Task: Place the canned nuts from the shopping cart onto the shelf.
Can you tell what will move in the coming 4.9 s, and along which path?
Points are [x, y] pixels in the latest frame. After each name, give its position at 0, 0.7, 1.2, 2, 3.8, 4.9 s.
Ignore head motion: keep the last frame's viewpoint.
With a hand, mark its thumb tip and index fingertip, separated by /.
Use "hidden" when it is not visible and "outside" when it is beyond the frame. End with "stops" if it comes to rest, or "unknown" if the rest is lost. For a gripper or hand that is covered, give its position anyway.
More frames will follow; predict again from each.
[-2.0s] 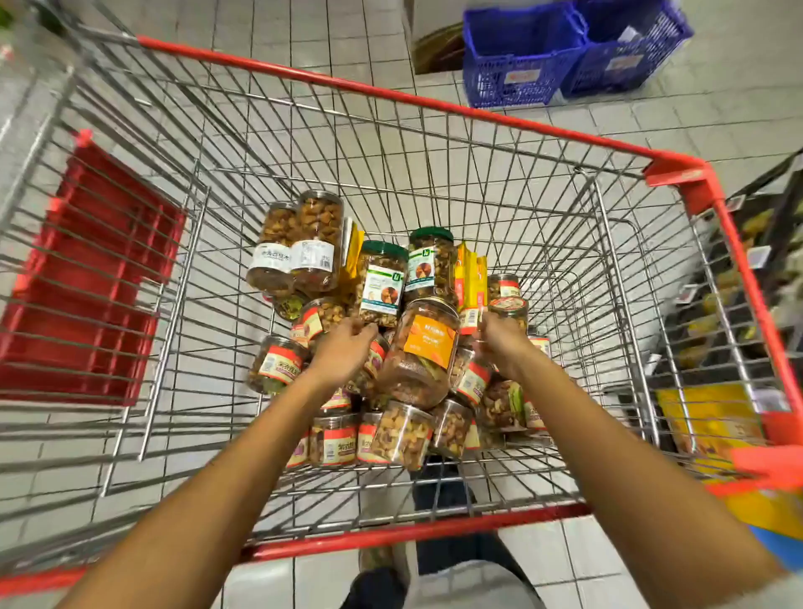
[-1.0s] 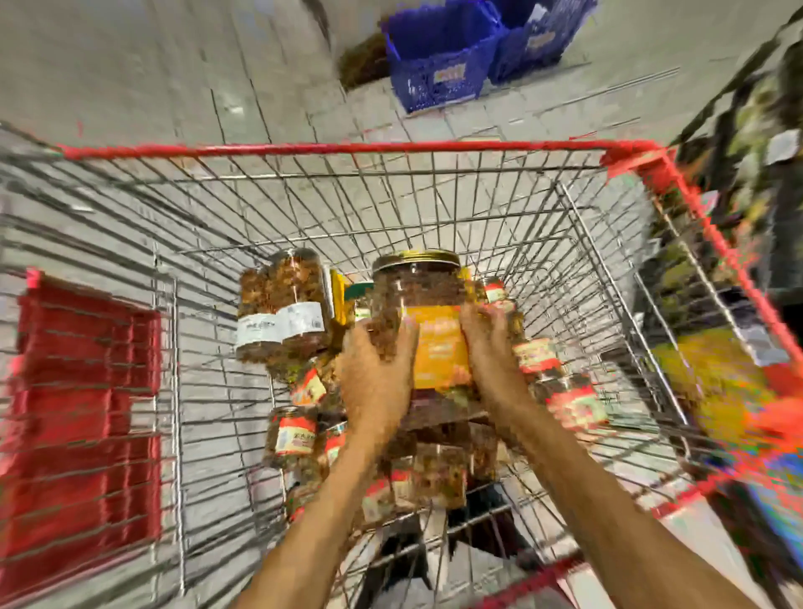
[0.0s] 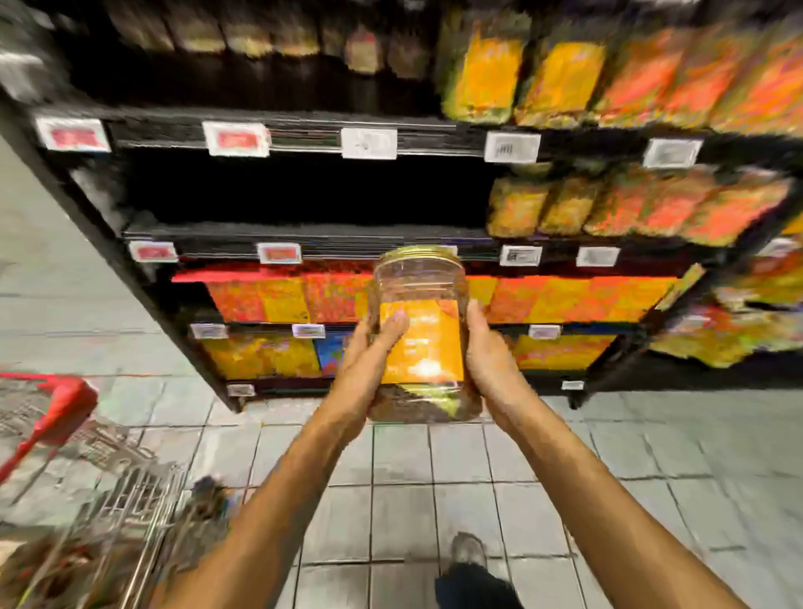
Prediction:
large gold-lidded nut jar with orange label: [422, 337] [461, 221] [455, 200] [477, 189] hidden hidden
left hand: [403, 316]/[404, 303] [427, 186]/[448, 182] [418, 185]/[434, 187] [401, 227]/[414, 221] outside outside
right hand: [465, 297]/[428, 313] [496, 196]/[476, 207] [493, 199]/[475, 204] [474, 223]/[456, 230] outside outside

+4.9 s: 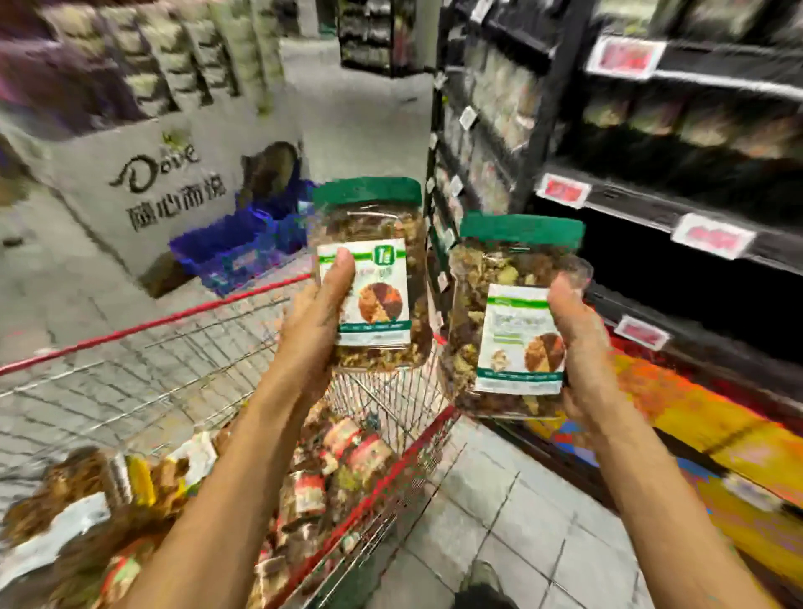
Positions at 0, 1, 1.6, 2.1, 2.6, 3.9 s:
green-lidded mixed nut jar: [370, 276] outside outside outside stops
green-lidded mixed nut jar: [514, 316] outside outside outside outside hidden
left hand: [362, 259]/[391, 267] outside outside outside outside [564, 213]/[585, 207]
right hand: [559, 289]/[516, 301] outside outside outside outside [636, 188]/[622, 193]

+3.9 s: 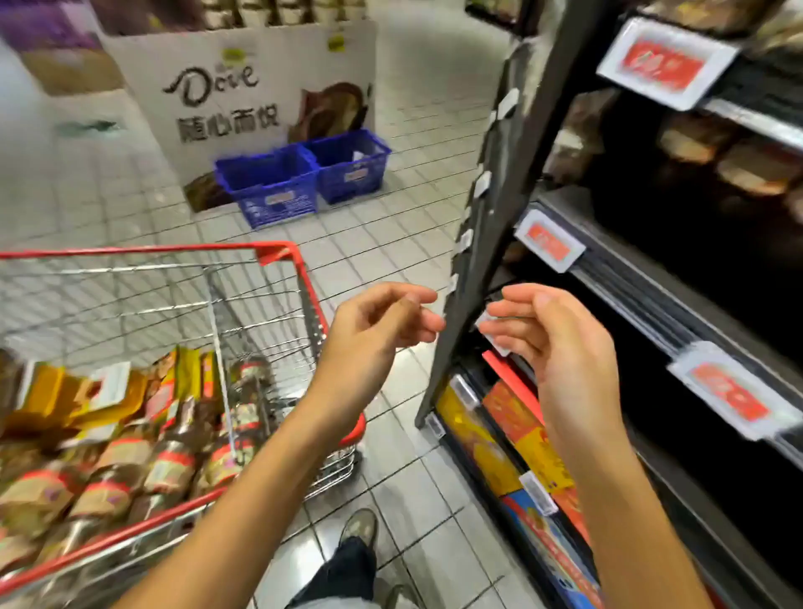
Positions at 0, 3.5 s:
left hand: [415, 298]/[441, 301] outside

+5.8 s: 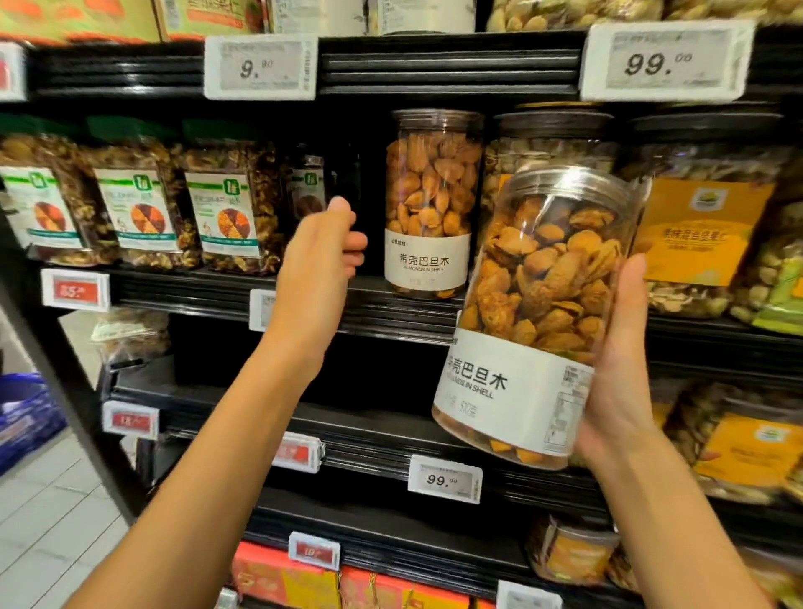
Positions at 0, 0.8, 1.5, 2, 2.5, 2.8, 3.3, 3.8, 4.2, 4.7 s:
tall clear almond jar with white label: [536, 316] [261, 216] [298, 195] [304, 194] [295, 229] hidden hidden hidden hidden hidden
left hand: [343, 189]/[364, 198] [272, 193]/[301, 198] [252, 174]/[294, 178] [263, 175]/[311, 189] [152, 381]/[173, 377] outside unknown
right hand: [622, 259]/[523, 246] [313, 205]/[262, 230] [333, 198]/[322, 231] [341, 221]/[304, 246] [262, 360]/[225, 375] outside unknown

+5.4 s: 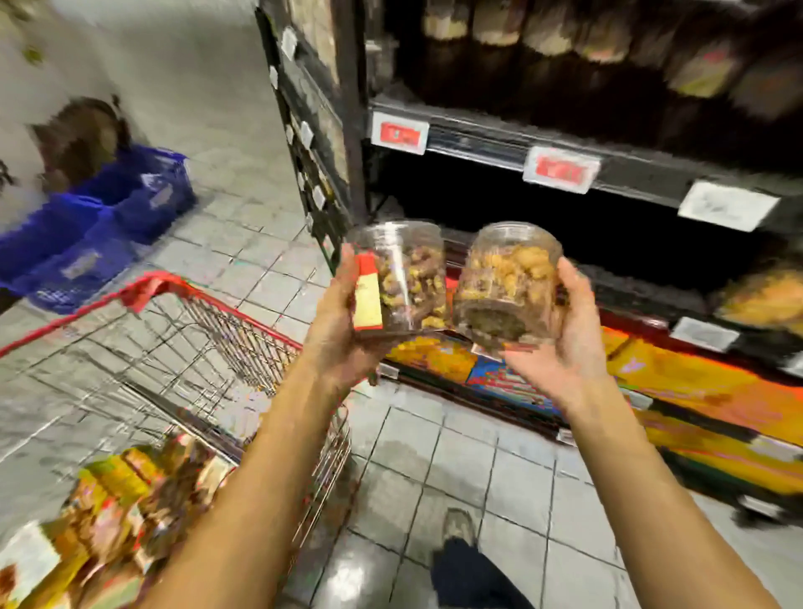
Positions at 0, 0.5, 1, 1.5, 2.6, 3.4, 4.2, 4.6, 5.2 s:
small cashew jar with red and yellow label: [398, 279] [441, 229] [436, 204] [430, 204] [430, 204] [424, 199] [415, 206] stops
small cashew jar with red and yellow label: [507, 286] [512, 231] [497, 215] [489, 194] [431, 166] [425, 165] [418, 166] stops
left hand: [356, 249]/[418, 268] [449, 204]/[439, 214] [450, 208]/[422, 186] [461, 181]/[472, 186] [394, 174]/[403, 171] [438, 178]/[426, 162] [387, 172]/[395, 165] [395, 175]/[416, 175] [377, 245]/[390, 242]
right hand: [558, 270]/[499, 262] [522, 211]/[502, 221] [508, 204]/[492, 212] [519, 177]/[493, 174] [464, 175]/[441, 173] [399, 214]/[424, 189] [450, 170]/[432, 166] [451, 161]/[437, 158] [426, 233]/[410, 235]

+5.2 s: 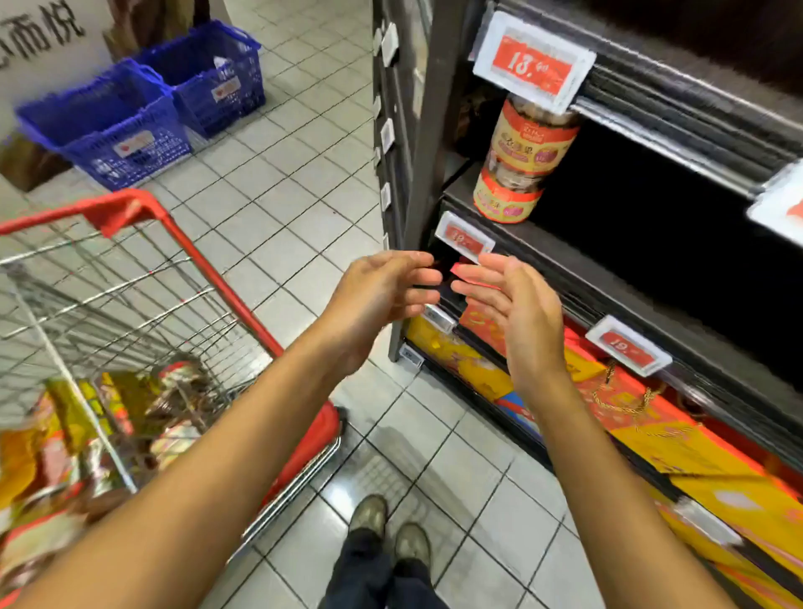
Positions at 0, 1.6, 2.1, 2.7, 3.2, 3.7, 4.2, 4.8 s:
small cashew jar with red and yellow label: hidden outside [73, 549] [594, 322] [587, 240] [603, 235] stops
small cashew jar with red and yellow label: hidden outside [206, 476] [785, 438] [675, 310] [662, 339] [639, 324] [611, 312]
left hand: [414, 260]/[437, 263] outside unknown
right hand: [502, 259]/[475, 256] outside unknown

